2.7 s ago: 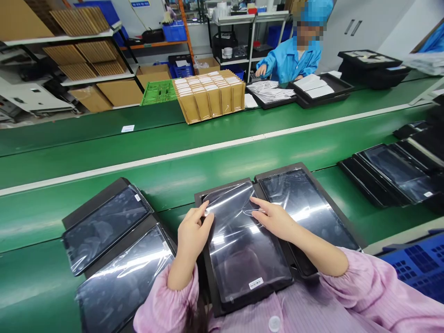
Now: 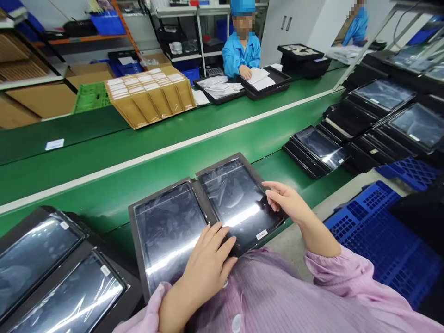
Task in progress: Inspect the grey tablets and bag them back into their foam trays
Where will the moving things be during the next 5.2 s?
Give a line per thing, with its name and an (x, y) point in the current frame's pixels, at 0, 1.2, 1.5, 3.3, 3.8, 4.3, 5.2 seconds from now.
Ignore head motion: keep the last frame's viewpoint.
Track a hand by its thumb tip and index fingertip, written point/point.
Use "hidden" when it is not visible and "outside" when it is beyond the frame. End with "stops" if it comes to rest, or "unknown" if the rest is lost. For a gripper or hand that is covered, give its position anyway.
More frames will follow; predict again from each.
grey tablet in clear plastic wrap: (169, 236) (169, 236) (169, 236) hidden hidden (202, 208) (201, 257)
grey tablet in clear plastic wrap: (240, 203) (237, 194) (236, 205) hidden hidden (190, 211) (185, 266)
left hand: (231, 256)/(233, 239) (204, 210)/(205, 197) (198, 193)/(208, 183) unknown
right hand: (266, 191)/(260, 184) (274, 191)/(260, 196) (257, 194)/(255, 198) unknown

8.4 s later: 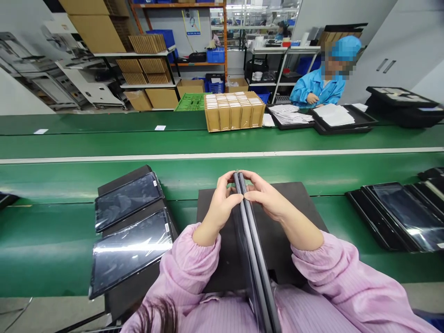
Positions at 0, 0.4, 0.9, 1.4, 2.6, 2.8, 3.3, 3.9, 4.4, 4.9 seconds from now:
grey tablet in clear plastic wrap: (257, 250) (261, 259) (302, 319) (279, 221) (256, 220) (276, 265) (265, 240) (253, 208) (275, 215) (315, 213)
grey tablet in clear plastic wrap: (249, 250) (251, 251) (266, 273) (260, 213) (236, 208) (251, 241) (251, 237) (246, 213) (253, 218) (281, 206)
left hand: (241, 195)/(237, 173) (247, 225)/(241, 195) (243, 205)/(257, 174) (232, 155)/(242, 150) (228, 220)/(216, 202) (227, 192)/(222, 158) (231, 182)/(226, 162) (228, 165)/(230, 155) (236, 184)/(243, 183) (256, 233)/(254, 220)
right hand: (243, 195)/(236, 174) (253, 227)/(248, 196) (255, 183)/(252, 154) (242, 152)/(240, 142) (251, 212)/(241, 177) (247, 180)/(232, 159) (244, 178)/(234, 165) (239, 165)/(231, 160) (292, 158)/(260, 179) (303, 163)/(280, 176)

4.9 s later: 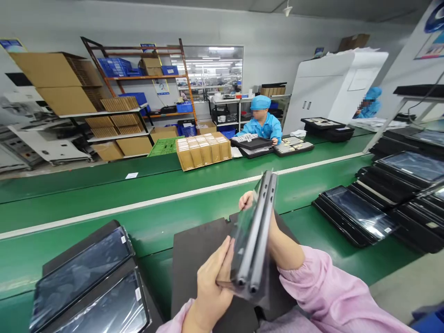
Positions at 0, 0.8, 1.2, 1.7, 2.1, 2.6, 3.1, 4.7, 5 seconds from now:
grey tablet in clear plastic wrap: (264, 233) (225, 254) (226, 254) (228, 273) (285, 222) (271, 244) (271, 244) (273, 251) (333, 239)
grey tablet in clear plastic wrap: (248, 233) hidden hidden hidden (181, 278) (219, 265) (229, 255) (205, 249) (257, 209)
black foam tray: (239, 273) (239, 273) (239, 273) (239, 273) (239, 273) (239, 273) (239, 273) (240, 253) (291, 228)
left hand: (233, 269)/(230, 255) (219, 290)/(215, 278) (224, 291)/(224, 277) (209, 285)/(212, 280) (178, 291)/(172, 283) (198, 301)/(196, 291) (215, 300)/(211, 290) unknown

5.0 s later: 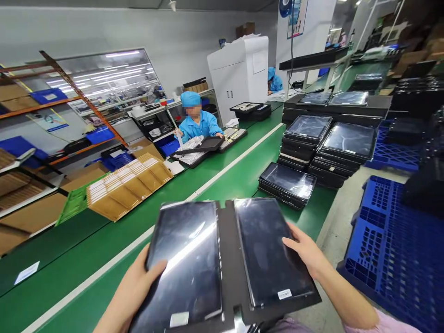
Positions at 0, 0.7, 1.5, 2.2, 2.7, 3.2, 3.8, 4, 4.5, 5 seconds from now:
grey tablet in clear plastic wrap: (269, 250) (301, 252) (309, 242) stops
grey tablet in clear plastic wrap: (184, 264) (256, 214) stops
black foam tray: (231, 259) (274, 232) (280, 225) stops
grey tablet in clear plastic wrap: hidden hidden (241, 283) (235, 297) (224, 308) (224, 308) (224, 308) (224, 308) (224, 308) (227, 292)
left hand: (183, 240)/(177, 225) (251, 202)/(247, 201) outside outside outside unknown
right hand: (282, 238)/(278, 224) (309, 257)/(323, 263) (264, 246)/(266, 231) unknown

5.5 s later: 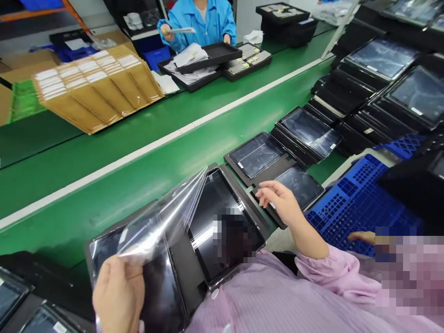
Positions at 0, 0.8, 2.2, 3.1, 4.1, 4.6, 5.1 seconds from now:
grey tablet in clear plastic wrap: (142, 277) (142, 277) (160, 294) outside outside outside outside
grey tablet in clear plastic wrap: (221, 225) (221, 229) (145, 303) outside hidden outside outside
left hand: (125, 250)/(130, 262) (206, 280)/(208, 273) (103, 323)/(97, 304) unknown
right hand: (260, 190)/(258, 188) (237, 214)/(234, 205) (137, 290)/(150, 277) outside unknown

